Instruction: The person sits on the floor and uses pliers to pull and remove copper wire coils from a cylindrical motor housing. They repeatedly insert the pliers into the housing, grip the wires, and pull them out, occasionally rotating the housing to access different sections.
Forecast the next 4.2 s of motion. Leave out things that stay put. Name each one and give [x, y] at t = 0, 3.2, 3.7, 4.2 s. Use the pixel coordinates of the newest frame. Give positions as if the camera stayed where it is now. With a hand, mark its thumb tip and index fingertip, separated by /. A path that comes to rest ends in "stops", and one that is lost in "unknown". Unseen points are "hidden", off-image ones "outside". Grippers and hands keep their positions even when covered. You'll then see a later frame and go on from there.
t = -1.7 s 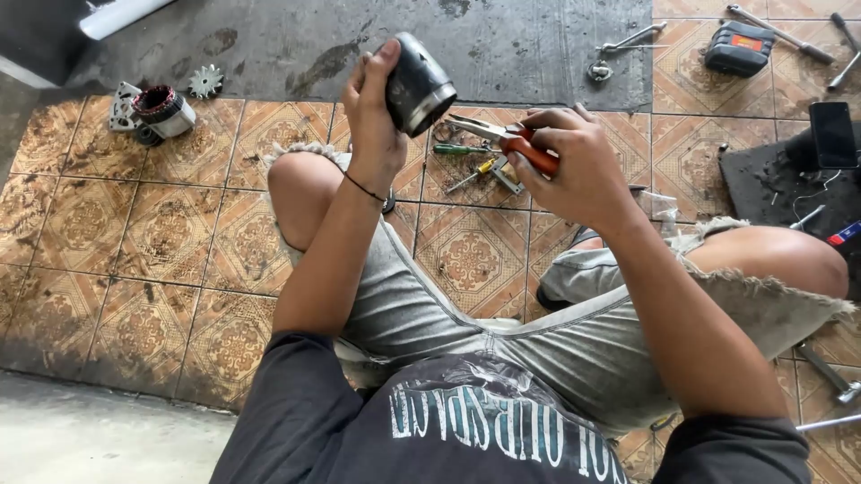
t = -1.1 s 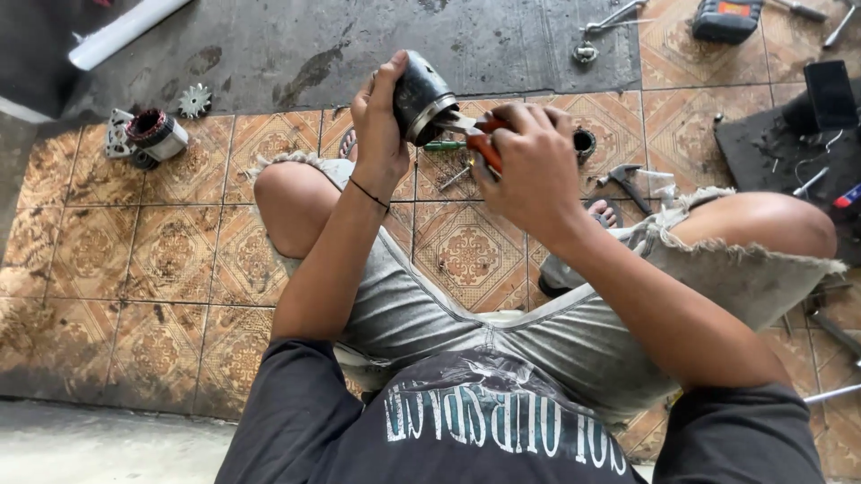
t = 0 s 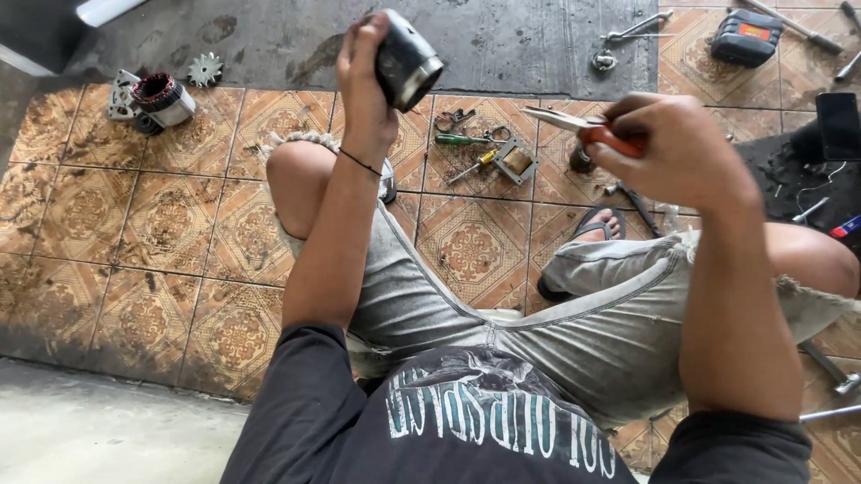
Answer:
orange-handled needle-nose pliers: [592, 132] [741, 13] [740, 15] [481, 123]
left hand: [384, 27]/[381, 20] [275, 149]/[273, 147] unknown
right hand: [588, 149]/[613, 165] [717, 27]/[721, 34] [726, 33]/[739, 35] [493, 124]/[511, 134]

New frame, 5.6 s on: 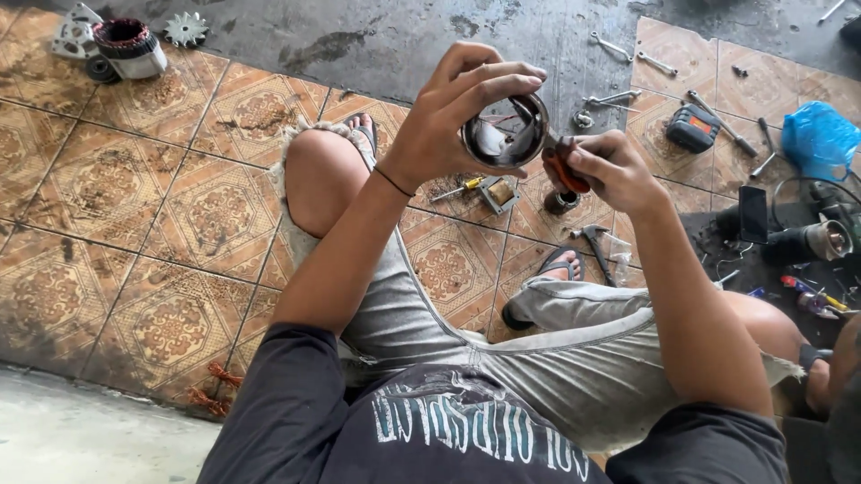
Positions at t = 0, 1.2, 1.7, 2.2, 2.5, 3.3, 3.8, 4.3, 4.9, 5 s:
black cylindrical motor housing: [504, 128] [547, 116] [531, 104] [520, 95] [515, 93] [514, 103] [525, 110] [515, 101] [517, 107] [517, 107]
orange-handled needle-nose pliers: [557, 155] [559, 179] [561, 174] [587, 157] [583, 151] [564, 138] [569, 139] stops
strand of copper wire: hidden hidden hidden [539, 95] [531, 91] [534, 102] [548, 118] [539, 104] [542, 109] [542, 110]
left hand: [531, 179]/[533, 84] [551, 140]/[561, 119] [545, 118]/[549, 83] [524, 119]/[543, 71] [511, 118]/[540, 61] [534, 133]/[537, 62] [540, 141]/[547, 72] [531, 134]/[534, 61] [535, 140]/[539, 70] [533, 137]/[537, 68]
right hand: [569, 162]/[558, 177] [563, 148]/[551, 171] [565, 151]/[549, 187] [589, 140]/[586, 188] [584, 142]/[581, 182] [566, 155]/[557, 147] [555, 142]/[557, 144] [557, 143]/[564, 147] [553, 140]/[559, 137] [555, 143]/[564, 133]

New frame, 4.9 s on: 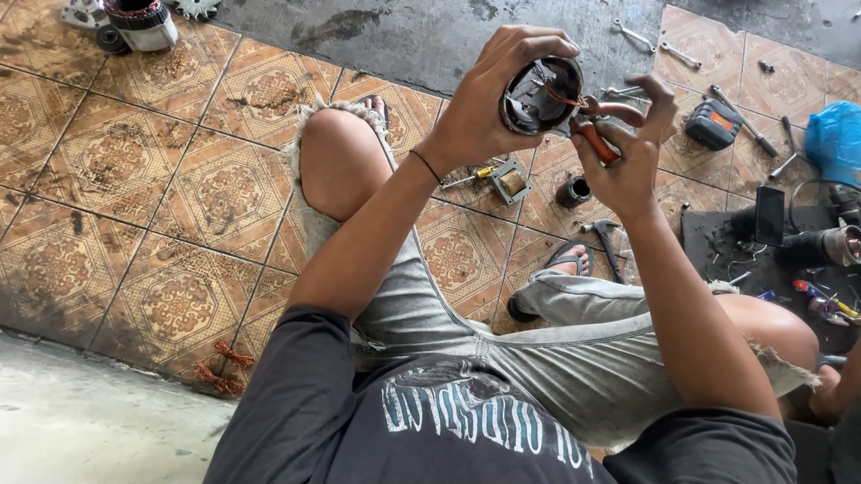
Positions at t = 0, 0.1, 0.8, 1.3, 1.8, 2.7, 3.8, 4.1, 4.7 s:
black cylindrical motor housing: [541, 94] [541, 95] [545, 103] [546, 109] [529, 90] [527, 108] [524, 115] [534, 125] [571, 129]
orange-handled needle-nose pliers: [592, 125] [592, 125] [585, 138] [580, 148] [558, 153] [598, 136] [570, 157] [684, 157] [585, 173]
strand of copper wire: [568, 98] [568, 99] [569, 107] [578, 120] hidden hidden hidden hidden hidden
left hand: [558, 130]/[568, 55] [555, 127]/[566, 54] [564, 137]/[572, 64] [564, 146]/[573, 69] [559, 128]/[554, 46] [557, 141]/[558, 65] [552, 147]/[556, 74] [559, 157]/[562, 93] [583, 172]/[589, 137]
right hand: [575, 132]/[580, 128] [576, 135]/[586, 124] [564, 137]/[575, 141] [560, 138]/[568, 137] [541, 154]/[546, 159] [593, 153]/[593, 152] [559, 171]/[558, 156] [671, 184]/[666, 169] [573, 188]/[595, 224]

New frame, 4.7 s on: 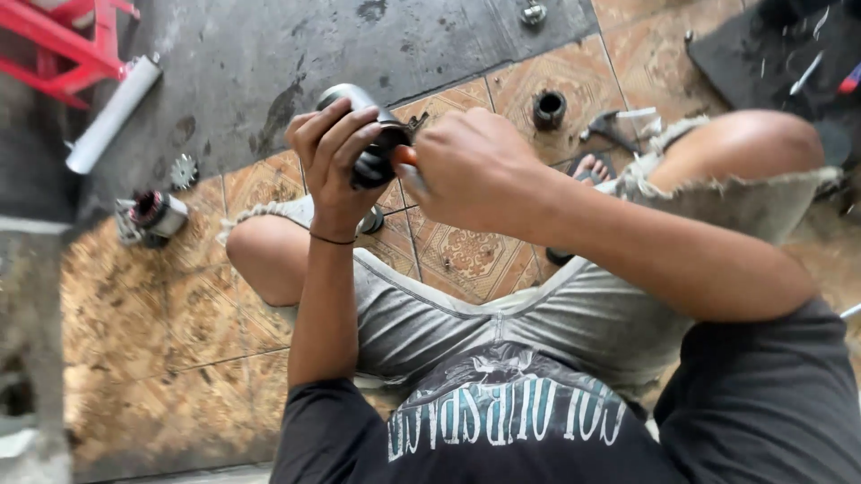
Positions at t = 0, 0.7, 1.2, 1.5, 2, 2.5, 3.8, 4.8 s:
black cylindrical motor housing: [363, 132] [329, 125] [318, 122] [314, 119] [315, 161] [357, 124] [387, 93] [329, 112]
orange-handled needle-nose pliers: [405, 157] [458, 88] [432, 113] [424, 110] [463, 93] [406, 143] hidden [389, 128]
left hand: [411, 154]/[383, 126] [362, 149]/[279, 90] [338, 142]/[270, 86] [324, 143]/[267, 85] [365, 168]/[293, 122] [405, 146]/[364, 97] [421, 102]/[413, 93] [371, 118]/[321, 86]
right hand: [403, 178]/[453, 191] [471, 107]/[484, 96] [437, 129]/[447, 116] [435, 125]/[440, 126] [475, 98]/[471, 99] [400, 149]/[462, 167] [399, 121]/[406, 130] [391, 127]/[453, 155]

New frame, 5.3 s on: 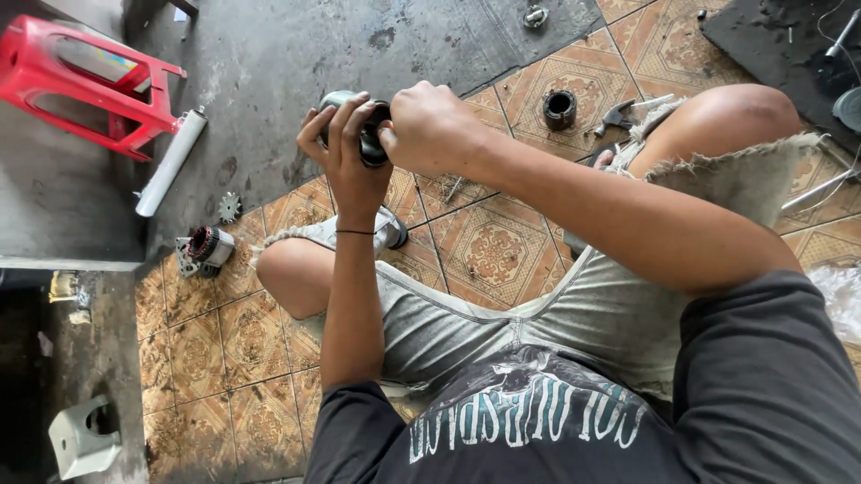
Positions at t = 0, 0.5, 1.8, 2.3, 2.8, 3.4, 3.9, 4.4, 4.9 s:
black cylindrical motor housing: [358, 125] [357, 127] [347, 134] [382, 160] [388, 162] [379, 192] [383, 161] [366, 157] [375, 160]
orange-handled needle-nose pliers: hidden hidden [420, 110] [416, 126] [418, 136] [424, 150] [422, 165] [503, 100] [494, 145]
strand of copper wire: hidden hidden [352, 131] [384, 155] [390, 157] [379, 177] [384, 165] [396, 143] [387, 154]
left hand: [384, 121]/[372, 107] [393, 122]/[383, 109] [371, 148]/[336, 104] [394, 187]/[389, 127] [399, 191]/[396, 136] [386, 231]/[386, 153] [399, 203]/[395, 126] [403, 178]/[364, 126] [421, 167]/[364, 116]
right hand: [379, 127]/[410, 142] [374, 137]/[402, 157] [413, 113]/[473, 138] [426, 142]/[438, 132] [430, 153]/[437, 135] [434, 168]/[456, 152] [426, 181]/[458, 170] [502, 125]/[512, 122] [515, 144]/[509, 157]

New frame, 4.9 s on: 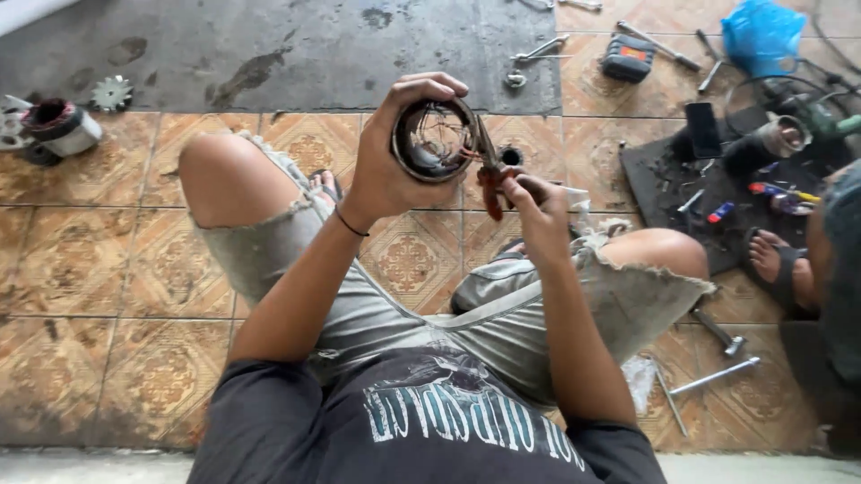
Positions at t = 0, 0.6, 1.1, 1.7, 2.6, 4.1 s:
black cylindrical motor housing: [433, 138] [423, 149] [352, 144] [346, 123] [337, 86] [348, 83]
orange-handled needle-nose pliers: [491, 172] [467, 171] [444, 161] [532, 141] [471, 209] [424, 232]
strand of copper wire: [447, 138] [388, 107] [320, 110] [407, 81] [436, 126] hidden
left hand: [468, 165]/[448, 96] [426, 159]/[407, 113] [344, 134]/[335, 122] [231, 81]/[259, 72] [304, 59]/[324, 56] [324, 65]/[303, 40]
right hand: [509, 180]/[498, 189] [455, 186]/[452, 170] [426, 186]/[432, 180] [514, 165]/[518, 164] [471, 217]/[475, 221] [373, 158]/[366, 152]

